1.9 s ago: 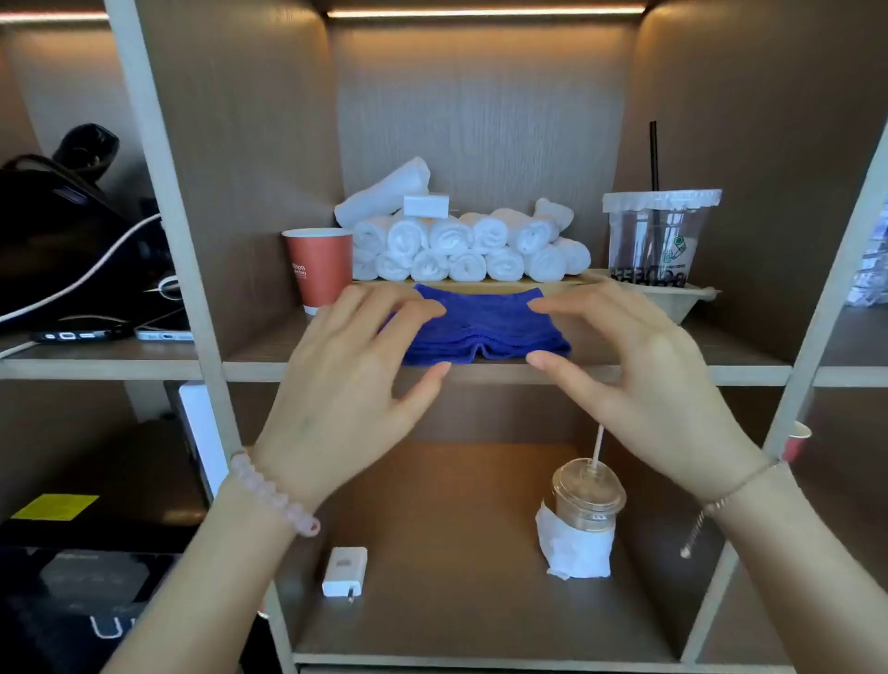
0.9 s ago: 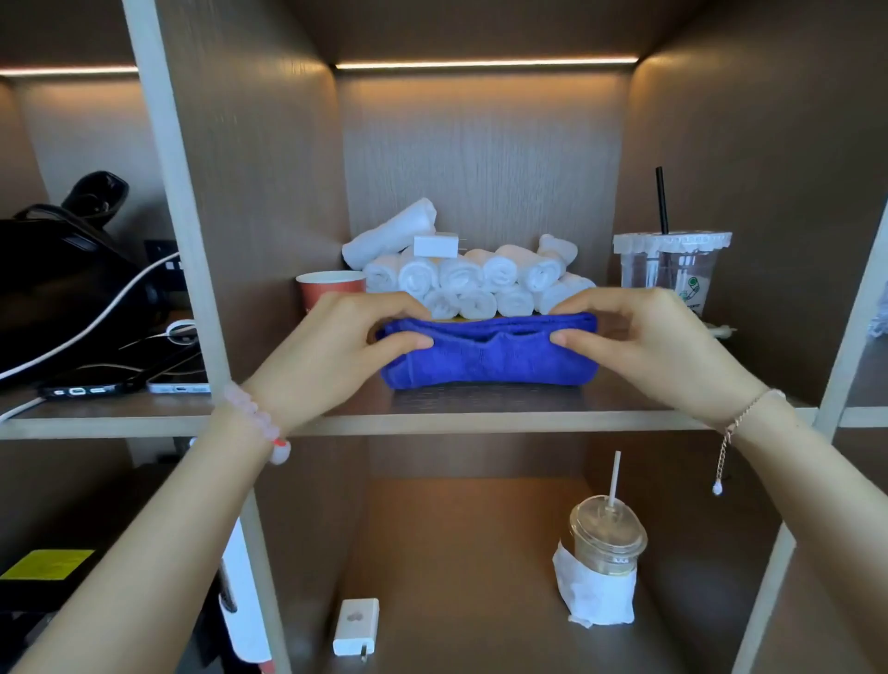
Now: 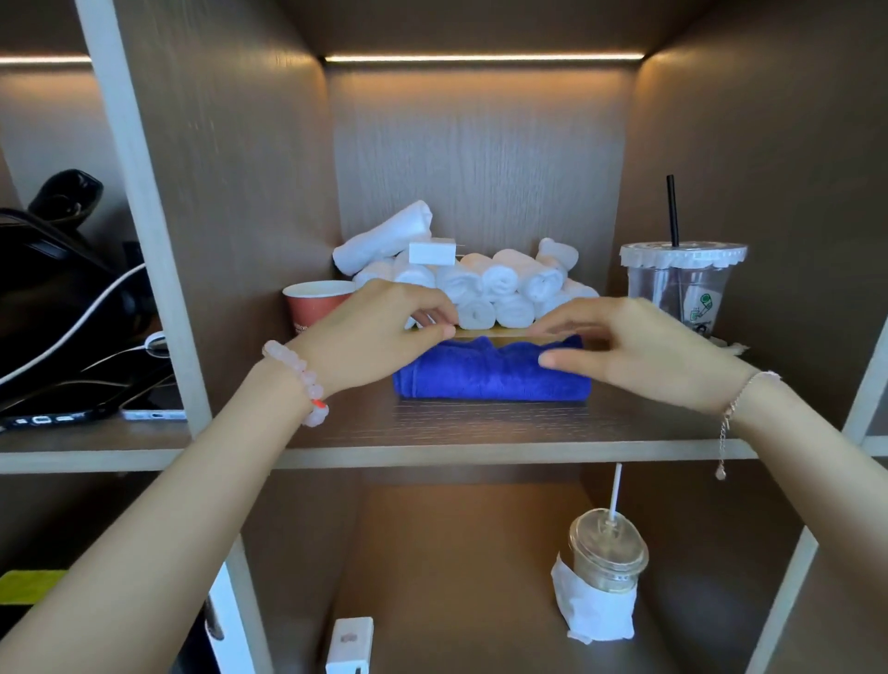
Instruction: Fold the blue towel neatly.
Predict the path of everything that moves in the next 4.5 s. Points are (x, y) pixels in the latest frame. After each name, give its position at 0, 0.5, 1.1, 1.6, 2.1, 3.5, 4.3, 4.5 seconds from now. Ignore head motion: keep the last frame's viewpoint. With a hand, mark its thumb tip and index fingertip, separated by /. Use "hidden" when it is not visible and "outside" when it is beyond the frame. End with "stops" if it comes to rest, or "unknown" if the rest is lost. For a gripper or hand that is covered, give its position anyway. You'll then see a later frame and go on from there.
blue towel: (490, 371) (494, 372) (498, 396) (503, 405) (504, 421) (431, 357) (424, 361) (423, 363)
left hand: (450, 325)/(459, 325) (442, 385)/(458, 358) (462, 420)/(458, 371) (465, 442)/(453, 382) (481, 464)/(474, 378) (385, 371)/(411, 319) (408, 388)/(408, 327) (407, 386)/(406, 332)
right hand: (539, 359)/(521, 334) (563, 404)/(519, 361) (569, 431)/(541, 387) (560, 456)/(547, 393) (538, 453)/(516, 394) (422, 310)/(417, 316) (441, 406)/(422, 319) (436, 398)/(420, 323)

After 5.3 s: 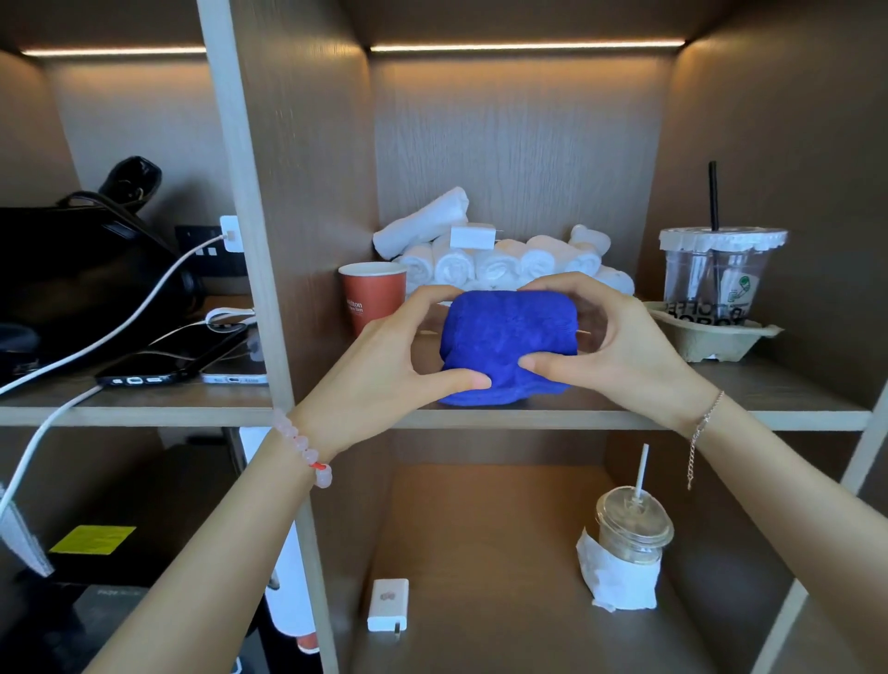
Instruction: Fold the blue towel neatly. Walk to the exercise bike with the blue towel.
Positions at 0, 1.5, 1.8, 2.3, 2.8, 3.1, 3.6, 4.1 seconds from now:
blue towel: (506, 345) outside outside outside hidden hidden hidden hidden
left hand: (492, 381)/(474, 297) outside/(342, 663) outside outside unknown
right hand: (520, 362)/(519, 300) outside/(568, 663) outside outside unknown

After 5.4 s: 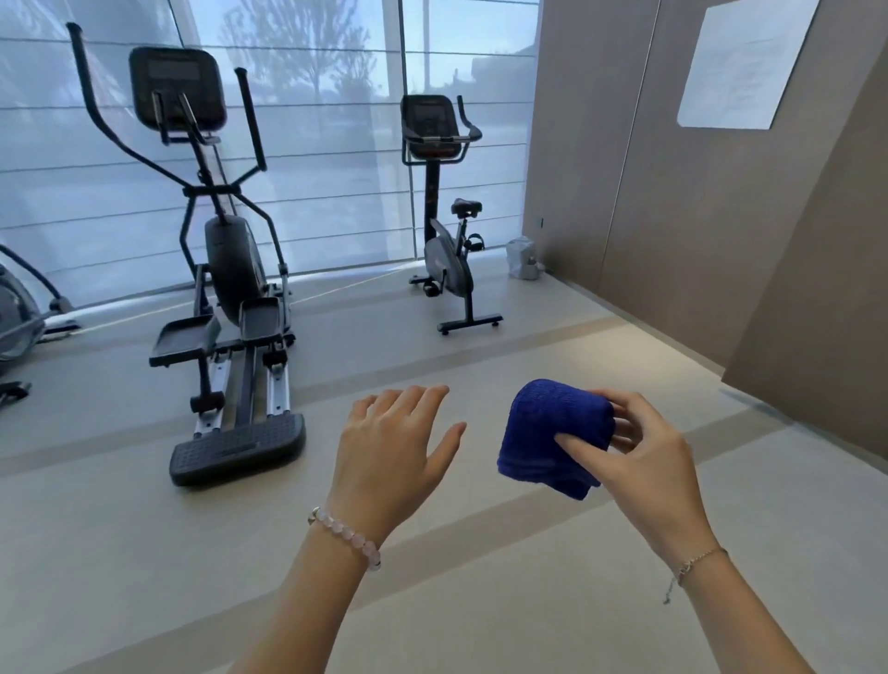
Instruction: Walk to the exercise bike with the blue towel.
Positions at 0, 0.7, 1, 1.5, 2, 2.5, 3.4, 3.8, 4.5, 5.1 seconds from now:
blue towel: (554, 436) (550, 264) (543, 245) (529, 209) (517, 192) (497, 185) (437, 168) (420, 165) (399, 158) (392, 151)
left hand: (460, 419)/(442, 397) (505, 257)/(493, 256) (505, 238)/(495, 238) (497, 203)/(491, 204) (493, 188)/(486, 189) (477, 182)/(470, 183) (423, 168)/(418, 169) (407, 162)/(403, 164) (386, 157)/(383, 158) (379, 154)/(378, 155)
right hand: (556, 443)/(579, 402) (550, 267)/(560, 247) (544, 247)/(551, 231) (530, 210)/(536, 198) (518, 193)/(521, 181) (497, 186)/(500, 176) (437, 169)/(440, 160) (420, 166)/(422, 158) (400, 159)/(402, 151) (393, 152)/(395, 145)

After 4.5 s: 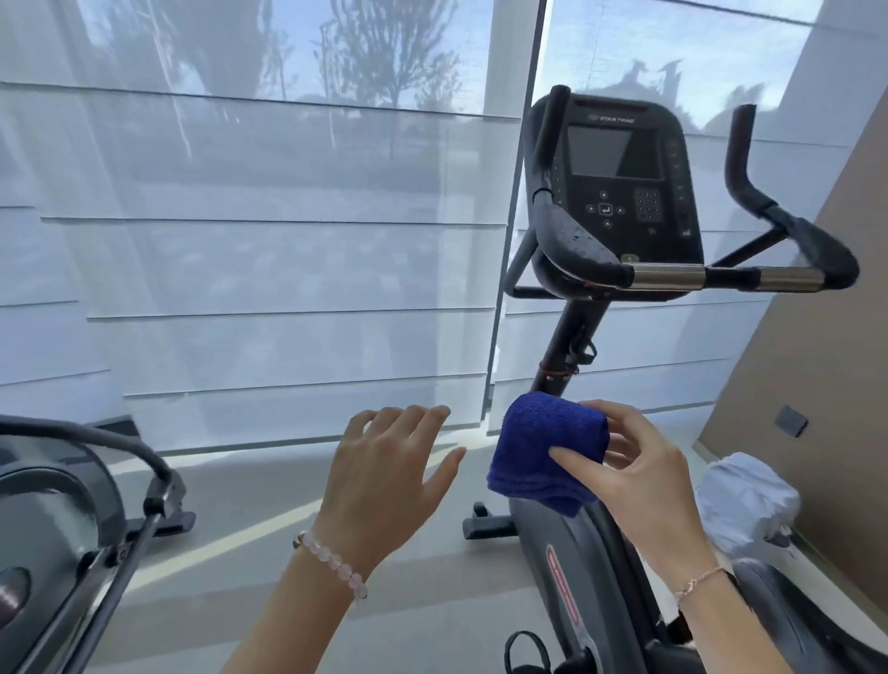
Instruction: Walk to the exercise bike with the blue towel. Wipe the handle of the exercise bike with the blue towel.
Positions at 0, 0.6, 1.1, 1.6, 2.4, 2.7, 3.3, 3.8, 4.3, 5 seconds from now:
blue towel: (547, 450) (490, 320) (498, 281) (512, 275) (496, 250) (496, 241) (485, 222) (508, 150) (558, 118) (530, 162)
left hand: (457, 446)/(441, 420) (425, 323)/(423, 317) (458, 273)/(459, 270) (484, 266)/(491, 265) (502, 248)/(519, 247) (516, 251)/(532, 238) (519, 256)/(537, 242) (521, 257)/(540, 244) stops
right hand: (550, 458)/(573, 413) (494, 325)/(511, 297) (499, 286)/(514, 266) (512, 279)/(529, 262) (494, 256)/(507, 237) (495, 247)/(507, 226) (483, 227)/(495, 206) (509, 143)/(514, 125) (554, 111)/(568, 101) (528, 163)/(539, 142)

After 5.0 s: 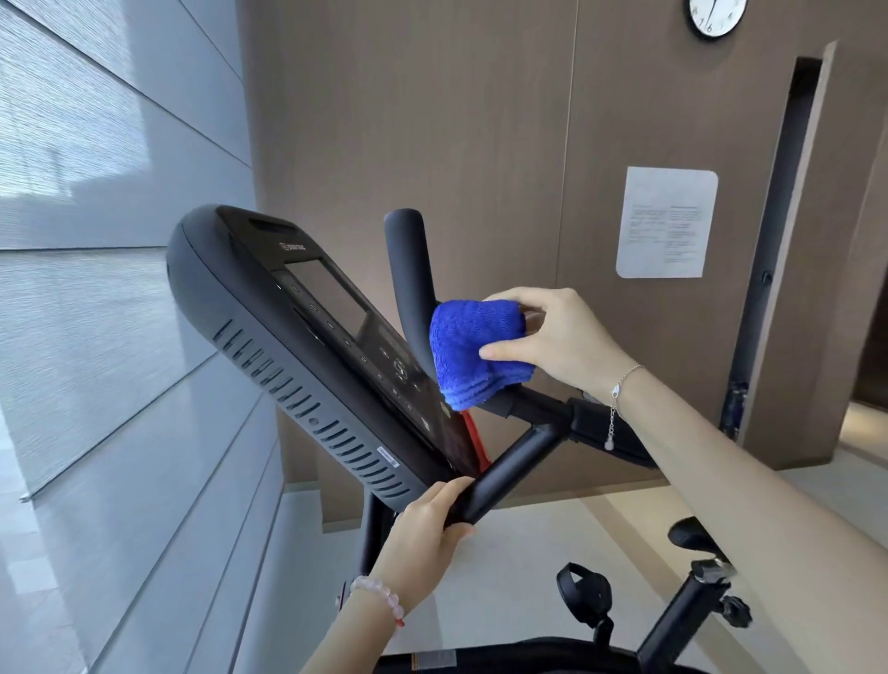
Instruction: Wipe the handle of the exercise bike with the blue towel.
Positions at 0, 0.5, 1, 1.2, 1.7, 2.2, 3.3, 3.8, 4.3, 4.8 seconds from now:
blue towel: (479, 350) (518, 365) (454, 269) (453, 275) (482, 365) (456, 326) (475, 333) (464, 315) (529, 383) (540, 388)
right hand: (481, 354)/(478, 312) (508, 360)/(511, 325) (451, 254)/(465, 224) (453, 266)/(465, 237) (478, 365)/(471, 323) (450, 313)/(460, 276) (473, 328)/(483, 289) (466, 314)/(473, 278) (533, 382)/(524, 341) (537, 386)/(533, 343)

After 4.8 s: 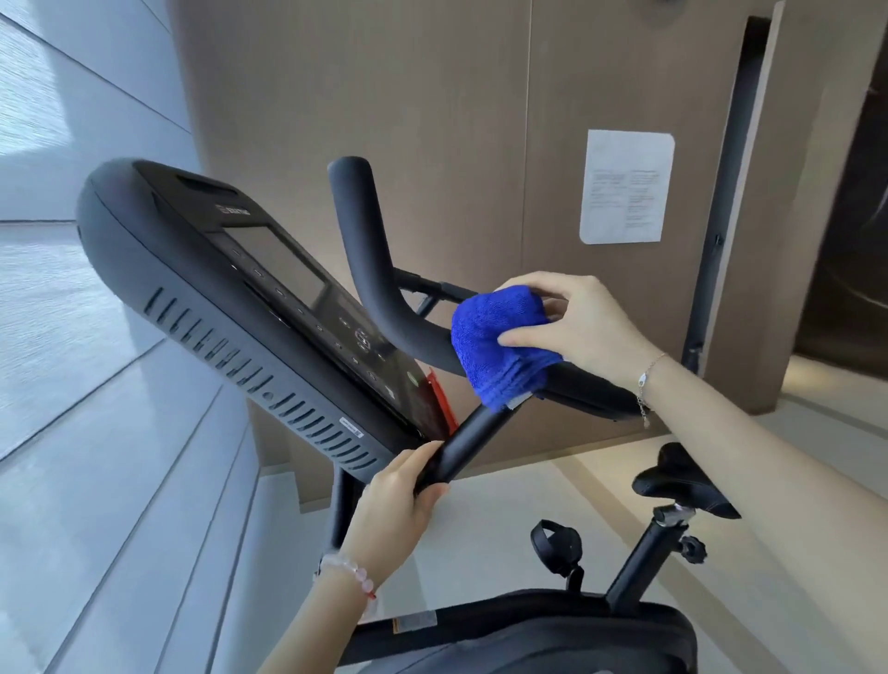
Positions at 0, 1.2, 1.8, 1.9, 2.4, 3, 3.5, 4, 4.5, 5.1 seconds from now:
blue towel: (504, 345) (577, 350) (537, 354) (555, 359) (634, 322) (576, 354) (652, 373) (646, 368) (606, 370) (642, 391)
left hand: (443, 478)/(444, 437) (474, 447)/(466, 416) (473, 447)/(468, 419) (473, 448)/(469, 419) (471, 447)/(470, 420) (472, 447)/(468, 418) (491, 434)/(473, 408) (484, 429)/(476, 399) stops
right hand: (501, 343)/(495, 299) (577, 347)/(555, 309) (526, 345)/(511, 309) (546, 351)/(528, 317) (628, 313)/(614, 279) (565, 340)/(554, 312) (647, 365)/(629, 336) (635, 358)/(623, 335) (600, 362)/(586, 329) (628, 380)/(624, 345)

